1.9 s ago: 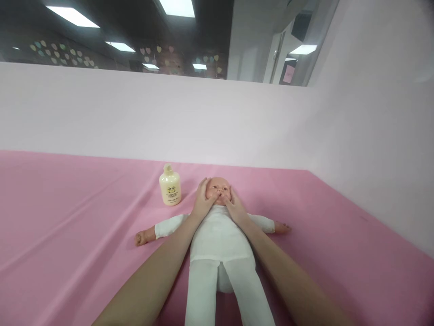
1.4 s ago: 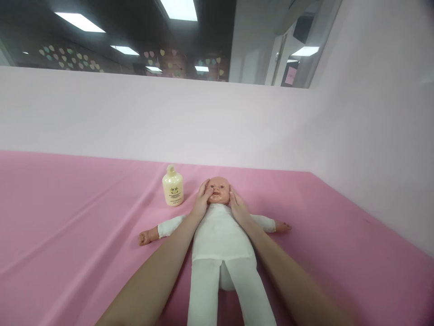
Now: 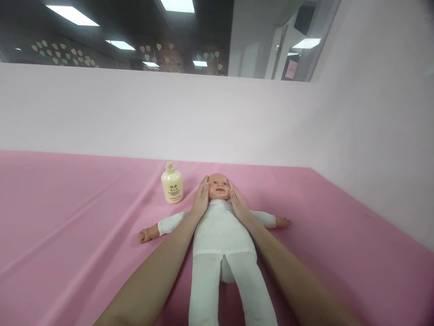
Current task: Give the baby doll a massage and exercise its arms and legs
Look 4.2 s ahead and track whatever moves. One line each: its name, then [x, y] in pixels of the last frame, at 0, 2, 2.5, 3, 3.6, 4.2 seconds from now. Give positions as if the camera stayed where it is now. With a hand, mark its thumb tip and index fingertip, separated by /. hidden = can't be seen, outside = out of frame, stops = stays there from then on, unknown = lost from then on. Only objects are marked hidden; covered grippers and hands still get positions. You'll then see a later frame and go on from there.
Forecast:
baby doll in white outfit: [222, 236] [223, 234] [221, 240] [223, 243] [224, 251] [222, 249]
left hand: [210, 184]/[209, 176] [185, 162]/[177, 151] [248, 221]/[246, 214] [235, 221]/[235, 208] [222, 244]/[212, 222] [216, 234]/[213, 216]

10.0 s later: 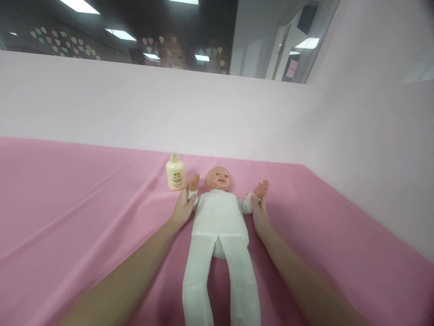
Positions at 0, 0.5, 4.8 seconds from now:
left hand: [196, 194]/[193, 183] [200, 199]/[203, 186] [201, 203]/[205, 192]

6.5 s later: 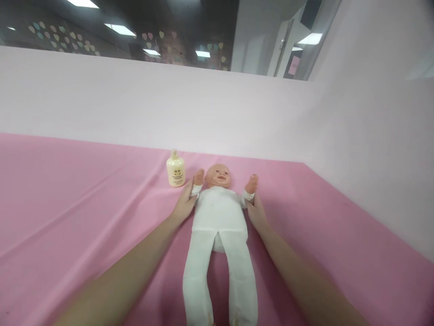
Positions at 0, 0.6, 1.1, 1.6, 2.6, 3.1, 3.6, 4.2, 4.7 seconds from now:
left hand: [197, 194]/[196, 178] [199, 198]/[205, 182] [199, 193]/[196, 178] [199, 193]/[197, 183] [196, 192]/[198, 185] [196, 193]/[200, 193] [197, 195]/[196, 182] [193, 200]/[197, 192] [197, 197]/[196, 182]
right hand: [246, 199]/[246, 189] [241, 200]/[239, 188] [247, 197]/[255, 184] [246, 197]/[252, 184] [243, 200]/[244, 189] [243, 200]/[245, 190] unknown

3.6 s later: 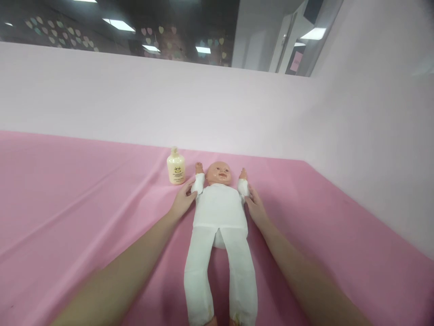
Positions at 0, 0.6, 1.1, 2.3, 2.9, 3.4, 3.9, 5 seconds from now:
left hand: [197, 192]/[196, 179] [194, 197]/[198, 190] [198, 194]/[197, 180] [197, 195]/[198, 182] [197, 195]/[200, 187] [197, 191]/[195, 184] [198, 191]/[198, 184] [198, 193]/[194, 185]

